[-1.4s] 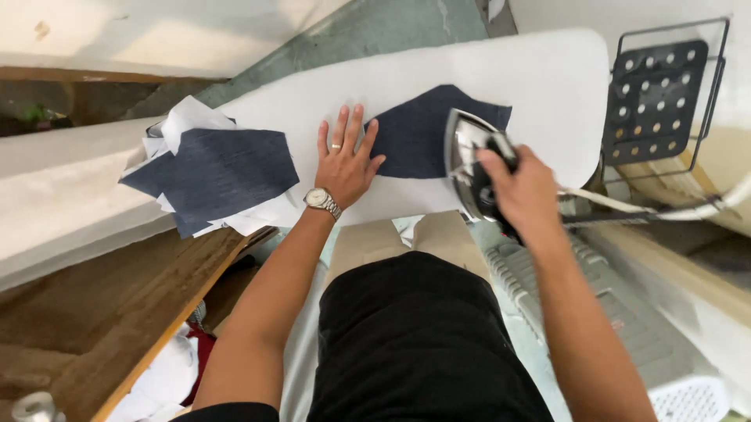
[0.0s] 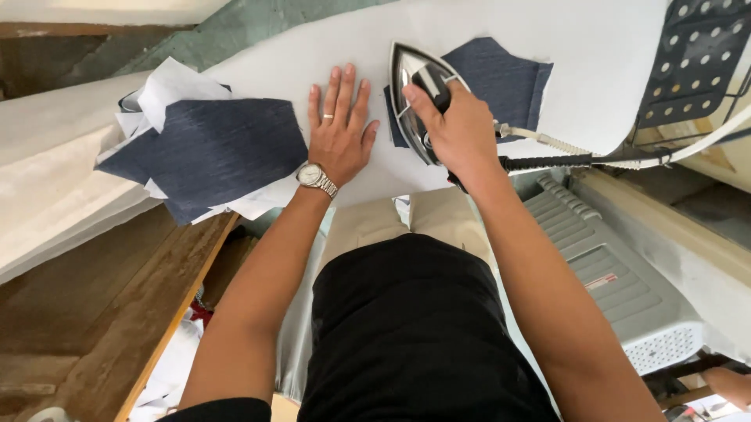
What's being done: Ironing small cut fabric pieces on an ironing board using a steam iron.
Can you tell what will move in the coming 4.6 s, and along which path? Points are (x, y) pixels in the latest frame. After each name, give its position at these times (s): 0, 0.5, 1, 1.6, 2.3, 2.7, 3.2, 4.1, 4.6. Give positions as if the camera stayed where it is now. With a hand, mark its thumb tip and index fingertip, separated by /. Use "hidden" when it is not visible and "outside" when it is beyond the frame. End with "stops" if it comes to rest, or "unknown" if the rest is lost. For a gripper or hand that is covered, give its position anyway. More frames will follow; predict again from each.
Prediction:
black and chrome steam iron: (427, 108) (418, 119) (494, 113) (564, 108) (634, 109) (530, 116) (510, 82) (411, 125) (432, 126)
left hand: (378, 117)/(368, 81) (366, 119)/(359, 81) (418, 134)/(422, 94) (481, 130)/(488, 86) (462, 89)/(463, 40) (410, 127)/(405, 84) (406, 128)/(393, 82) (359, 129)/(357, 91) (356, 134)/(354, 95)
right hand: (408, 88)/(448, 82) (395, 103)/(437, 96) (493, 89)/(506, 118) (566, 70)/(572, 117) (638, 85)/(625, 114) (509, 111)/(525, 134) (505, 42)/(533, 83) (387, 117)/(415, 130) (403, 109)/(432, 129)

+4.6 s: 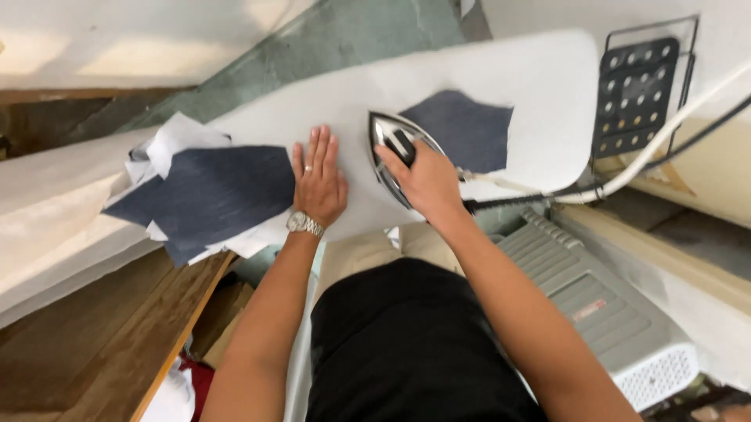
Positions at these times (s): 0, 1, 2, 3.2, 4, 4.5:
black and chrome steam iron: (406, 159) (463, 147) (575, 107) (544, 138) (395, 177) (425, 168)
cut denim piece with pale backing: (455, 134) (455, 134) (443, 137) (415, 144) stops
left hand: (339, 171)/(336, 136) (383, 171)/(377, 134) (396, 138)/(383, 129) (446, 183)/(433, 154) (338, 210)/(319, 192) (325, 200)/(306, 176)
right hand: (379, 145)/(407, 163) (435, 144)/(448, 158) (574, 71)/(585, 103) (515, 153)/(544, 150) (365, 194)/(409, 185) (400, 192)/(436, 174)

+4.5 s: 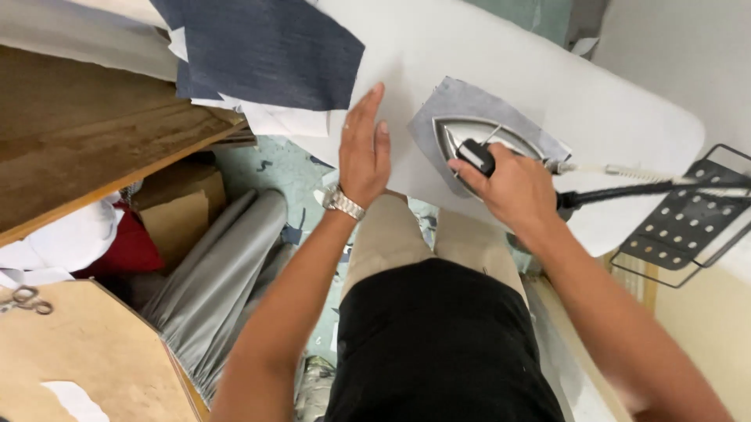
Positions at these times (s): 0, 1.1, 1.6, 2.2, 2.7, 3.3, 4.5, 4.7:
black and chrome steam iron: (490, 157) (518, 192) (569, 165) (530, 188) (470, 174) (472, 116) (510, 197) (512, 194)
left hand: (382, 123)/(379, 88) (436, 127)/(445, 104) (476, 130)/(481, 92) (426, 108)/(430, 75) (378, 133)/(363, 99) (381, 131)/(363, 97) unknown
right hand: (454, 164)/(494, 170) (486, 204)/(515, 194) (557, 143)/(586, 175) (493, 205)/(526, 196) (437, 192)/(475, 184) (458, 105)/(503, 118) (468, 223)/(509, 204) (479, 223)/(519, 204)

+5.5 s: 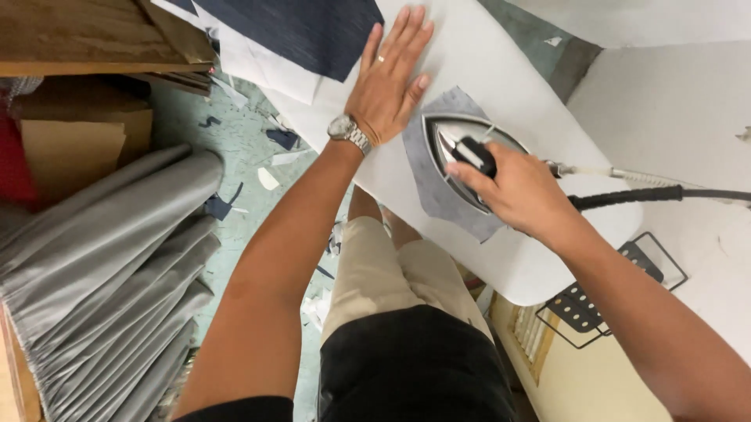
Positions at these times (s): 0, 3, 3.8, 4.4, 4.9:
black and chrome steam iron: (476, 159) (526, 197) (481, 233) (505, 194) (511, 184)
right hand: (451, 165)/(485, 174) (522, 179)/(524, 207) (432, 243)/(471, 243) (488, 191)/(504, 208) (496, 172)/(510, 203)

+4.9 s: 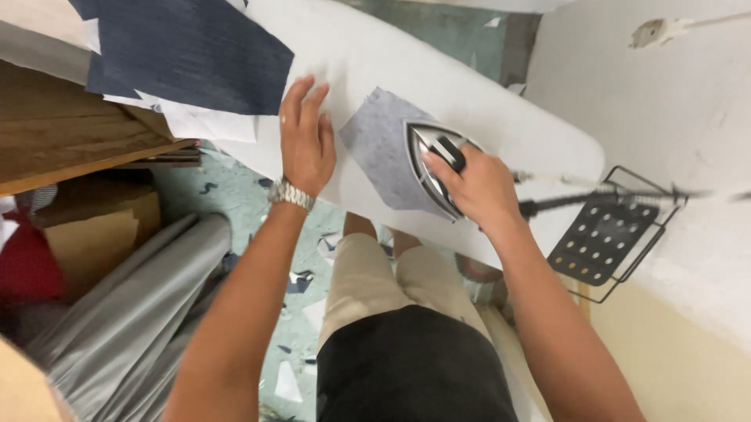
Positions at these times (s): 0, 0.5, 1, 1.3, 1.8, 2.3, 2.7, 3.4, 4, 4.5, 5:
black and chrome steam iron: (448, 162) (394, 146) (418, 192) (438, 152) (449, 205) (485, 239) (436, 152) (385, 161) (450, 171) (427, 207) (477, 224)
left hand: (324, 118)/(332, 90) (317, 185)/(313, 154) (320, 151)/(326, 124) (357, 142)/(364, 114) (370, 124)/(367, 97) (365, 120)/(352, 102) (350, 182)/(362, 148) (283, 180)/(285, 151) (366, 144)/(388, 117) (378, 116)/(391, 88) (379, 116)/(372, 95)
right hand: (427, 155)/(457, 179) (343, 146)/(384, 158) (374, 191)/(405, 200) (409, 140)/(434, 159) (402, 224)/(438, 228) (455, 251)/(486, 253) (393, 144)/(425, 155) (330, 164)/(372, 179) (437, 137)/(453, 169) (377, 221)/(414, 222) (450, 225)/(471, 232)

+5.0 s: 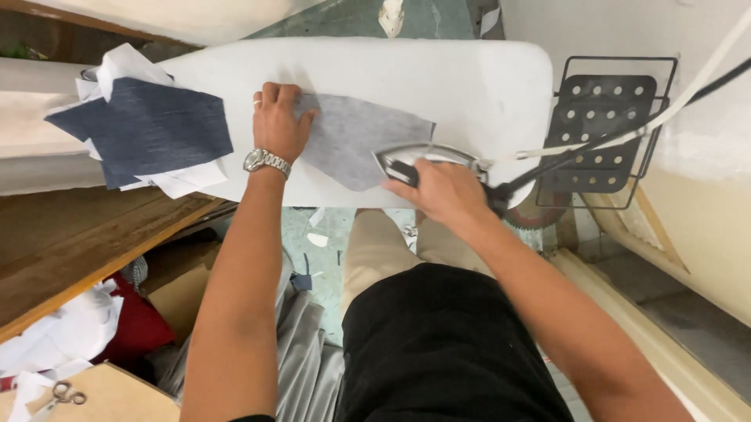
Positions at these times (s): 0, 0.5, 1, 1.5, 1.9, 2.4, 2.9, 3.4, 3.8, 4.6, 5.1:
black and chrome steam iron: (434, 171) (421, 125) (406, 166) (371, 146) (380, 131) (335, 100) (365, 141) (380, 152) stops
left hand: (314, 110)/(301, 95) (310, 119)/(293, 95) (309, 120)/(302, 117) (248, 127)/(247, 112) (250, 150)/(240, 130) (241, 154)/(235, 133) (237, 159)/(229, 136) (347, 198)/(338, 186) (400, 176)/(375, 167) (403, 170)/(378, 164) (357, 254)/(340, 240)
right hand: (386, 182)/(423, 181) (378, 123)/(415, 139) (358, 196)/(389, 187) (321, 171)/(367, 153) (332, 157)/(364, 135) (283, 150)/(317, 118) (321, 190)/(358, 161) (351, 96)/(373, 70) (479, 171)/(496, 155) (493, 224)/(507, 214) (322, 195)/(347, 168)

